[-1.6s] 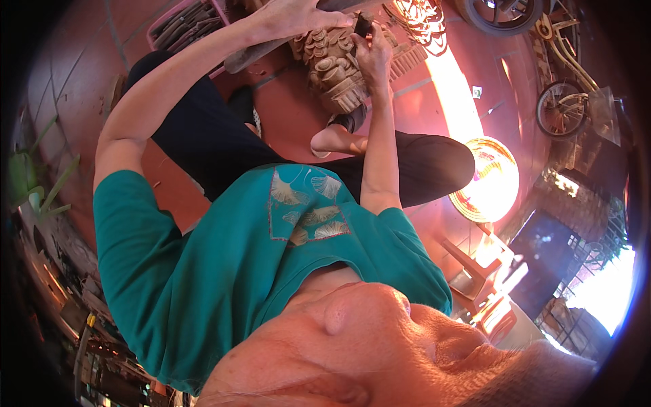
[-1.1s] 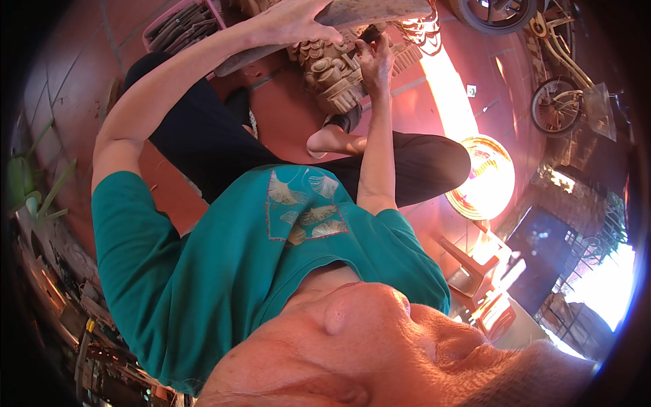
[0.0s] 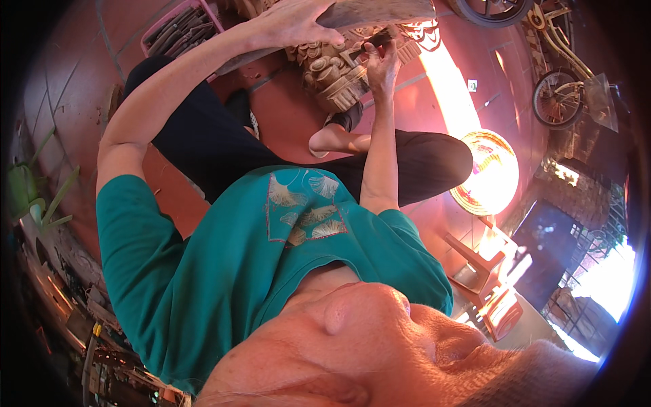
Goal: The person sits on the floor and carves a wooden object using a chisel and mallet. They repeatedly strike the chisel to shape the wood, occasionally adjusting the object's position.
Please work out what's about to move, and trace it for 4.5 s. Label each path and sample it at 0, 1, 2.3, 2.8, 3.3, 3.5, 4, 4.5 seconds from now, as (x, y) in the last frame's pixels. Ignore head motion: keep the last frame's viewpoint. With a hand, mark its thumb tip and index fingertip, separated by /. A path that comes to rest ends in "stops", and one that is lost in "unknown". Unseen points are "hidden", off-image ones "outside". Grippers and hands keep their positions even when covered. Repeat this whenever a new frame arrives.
long wooden mallet: (323, 18) (331, 30) (339, 49) (349, 31) (350, 44) (339, 43) (294, 31) (321, 38)
dark-handled chisel: (374, 41) (375, 47) (380, 68) (379, 57) (380, 64) (386, 64) (394, 59) (382, 55)
left hand: (336, 39)/(317, 11) (335, 51)/(334, 13) (341, 65)/(344, 33) (363, 57)/(367, 14) (352, 66)/(358, 30) (342, 62)/(345, 26) (352, 27)/outside (356, 52)/(345, 28)
right hand: (366, 42)/(373, 39) (367, 49)/(375, 41) (369, 58)/(376, 51) (364, 56)/(376, 49) (366, 55)/(377, 49) (377, 57)/(386, 52) (384, 53)/(401, 45) (366, 53)/(382, 43)

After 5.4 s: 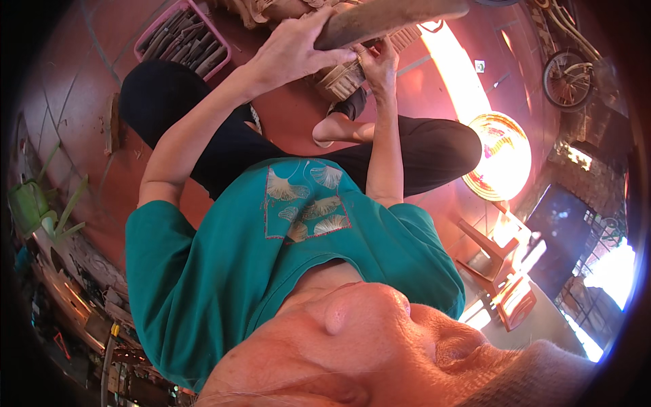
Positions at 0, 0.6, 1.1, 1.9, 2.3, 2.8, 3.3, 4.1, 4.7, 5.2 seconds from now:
long wooden mallet: (331, 34) (329, 44) (322, 28) (331, 35) (323, 35) (321, 30) (320, 29) (322, 34) (313, 29) (317, 37)
dark-handled chisel: (370, 44) (374, 51) (373, 39) (370, 45) (370, 41) (371, 40) (363, 43) (362, 45) (353, 47) (357, 48)
left hand: (350, 57)/(339, 14) (336, 62)/(322, 32) (338, 51)/(322, 10) (347, 56)/(335, 14) (335, 57)/(320, 18) (337, 53)/(321, 14) (340, 54)/(324, 10) (332, 56)/(317, 15) (327, 50)/(313, 11) (337, 62)/(327, 18)
right hand: (353, 45)/(361, 33) (356, 44)/(365, 34) (357, 42)/(368, 29) (350, 42)/(360, 31) (352, 45)/(360, 33) (356, 43)/(365, 33) (348, 47)/(356, 34) (344, 49)/(352, 38) (339, 52)/(347, 38) (337, 55)/(345, 41)

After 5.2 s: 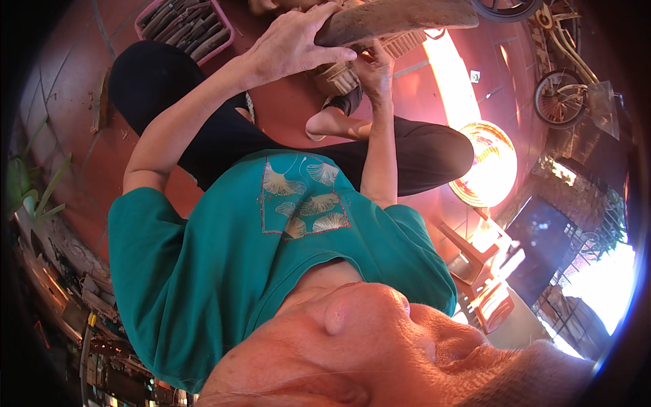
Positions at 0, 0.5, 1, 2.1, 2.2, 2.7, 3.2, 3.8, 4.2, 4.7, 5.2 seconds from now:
long wooden mallet: (332, 30) (330, 24) (329, 30) (294, 45) (296, 43) (303, 40) (317, 29) (344, 15) (329, 6) outside outside
dark-handled chisel: (363, 47) (370, 42) (363, 46) (411, 47) (412, 48) (428, 53) (439, 58) (521, 70) (469, 35) (422, 14) (421, 18)
left hand: (349, 58)/(344, 13) (347, 48)/(338, 8) (346, 55)/(337, 14) (340, 31)/(325, 31) (340, 25)/(328, 26) (347, 30)/(328, 30) (366, 15)/(346, 18) outside outside outside outside
right hand: (342, 52)/(353, 38) (354, 47)/(366, 33) (344, 50)/(353, 38) (397, 42)/(410, 38) (400, 42)/(414, 39) (420, 45)/(434, 44) (433, 48)/(446, 49) (513, 61)/(527, 57) (450, 8)/(453, 2) (415, 12)/(417, 9) (414, 18)/(416, 13)

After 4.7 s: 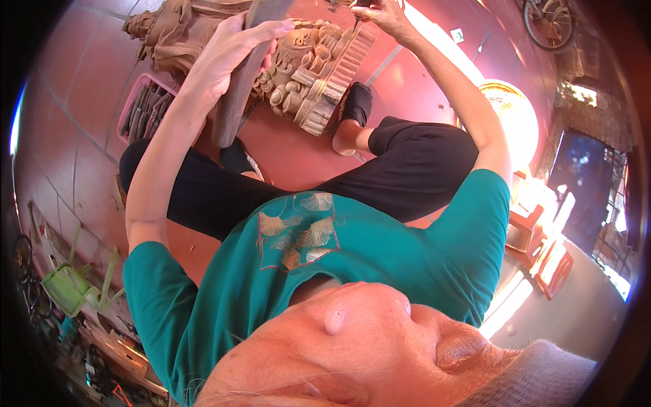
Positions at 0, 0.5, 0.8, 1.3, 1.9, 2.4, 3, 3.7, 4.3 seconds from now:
long wooden mallet: (250, 61) (268, 49) (280, 42) (294, 35) (294, 38) (299, 37) (316, 19) (306, 24) (297, 32)
dark-handled chisel: (362, 6) (364, 11) (361, 12) (358, 8) (358, 9) (358, 11) (351, 6) stops
left hand: (292, 25)/(275, 33) (311, 15)/(293, 23) (326, 9)/(318, 5) (340, 13)/outside (337, 15)/outside (339, 24)/(321, 4) (337, 25)/(320, 22) (331, 30)/(311, 28) (334, 30)/(308, 20)
right hand: (354, 8)/(355, 3) (357, 14)/(357, 6) (355, 15)/(354, 6) (352, 15)/outside (351, 18)/(350, 1) (345, 18)/(347, 5) (338, 18)/(349, 7) (334, 21)/(340, 4) (340, 19)/(343, 4)

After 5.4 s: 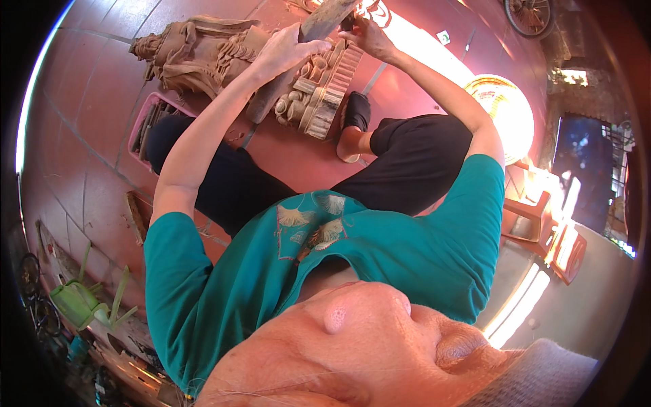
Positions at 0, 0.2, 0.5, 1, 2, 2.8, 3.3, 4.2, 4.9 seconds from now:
long wooden mallet: (297, 49) (295, 48) (292, 52) (289, 52) (287, 55) (290, 52) (288, 53) (297, 56) (285, 62)
dark-handled chisel: (347, 24) (347, 27) (347, 28) (351, 22) (347, 28) (349, 27) (346, 30) (342, 34) (340, 35)
right hand: (337, 34)/(343, 20) (338, 39)/(340, 24) (337, 40)/(336, 21) (339, 32)/(340, 23) (339, 37)/(337, 21) (339, 36)/(342, 20) (336, 43)/(340, 25) (332, 46)/(337, 30) (332, 47)/(333, 30)

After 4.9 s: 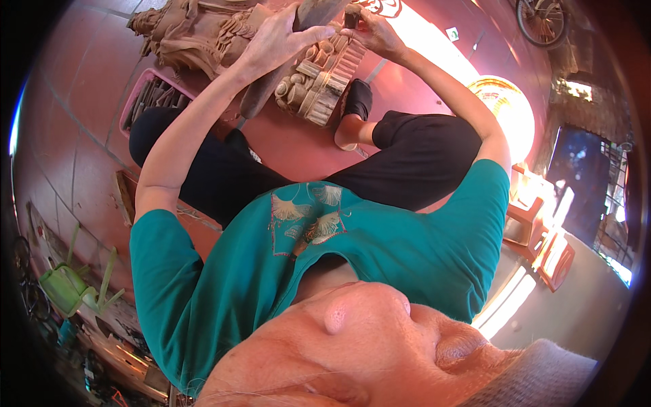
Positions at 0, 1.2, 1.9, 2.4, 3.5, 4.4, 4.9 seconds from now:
long wooden mallet: (292, 43) (287, 45) (284, 46) (286, 43) (291, 58) (299, 63) (287, 59)
dark-handled chisel: (350, 21) (342, 28) (338, 27) (337, 29) (331, 34) (330, 37) (321, 35)
left hand: (334, 33)/(315, 15) (328, 33)/(305, 16) (320, 40)/(300, 34) (323, 35)/(305, 21) (314, 65)/(300, 61) (316, 71)/(302, 63) (307, 64)/(298, 64)
right hand: (340, 32)/(343, 15) (336, 41)/(335, 23) (334, 43)/(332, 26) (333, 43)/(337, 30) (335, 47)/(327, 29) (330, 48)/(321, 32) (328, 53)/(323, 37)

